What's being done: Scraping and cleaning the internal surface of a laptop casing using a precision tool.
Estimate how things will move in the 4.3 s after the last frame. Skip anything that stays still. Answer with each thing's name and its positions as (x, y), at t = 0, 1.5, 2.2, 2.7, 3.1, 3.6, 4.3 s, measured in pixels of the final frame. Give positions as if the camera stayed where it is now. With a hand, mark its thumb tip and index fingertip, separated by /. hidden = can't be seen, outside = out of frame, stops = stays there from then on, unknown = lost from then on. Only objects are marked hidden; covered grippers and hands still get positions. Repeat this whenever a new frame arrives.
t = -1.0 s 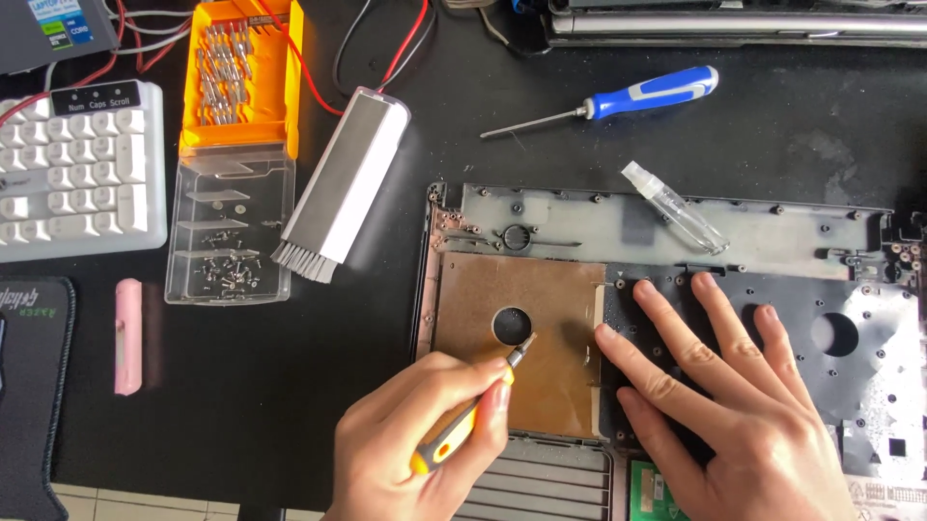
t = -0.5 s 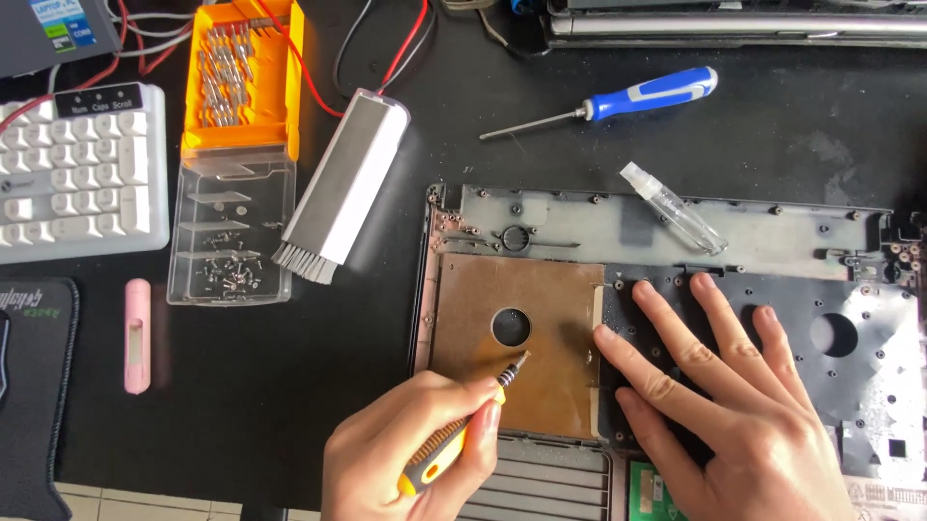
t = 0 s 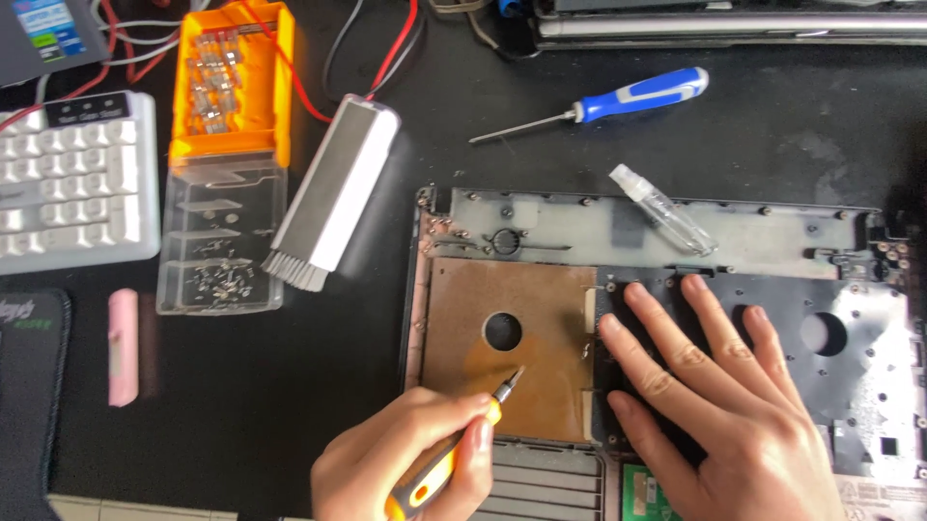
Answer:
yellow and grey precision screwdriver: (446, 453) (471, 433) (463, 430) (446, 440) (462, 425) (448, 437) (472, 438)
left hand: (488, 414)/(494, 409) (506, 404)/(509, 397) (502, 403)/(501, 400) (491, 410)/(492, 410) (499, 398)/(499, 396) (493, 402)/(495, 408) (516, 403)/(514, 400)

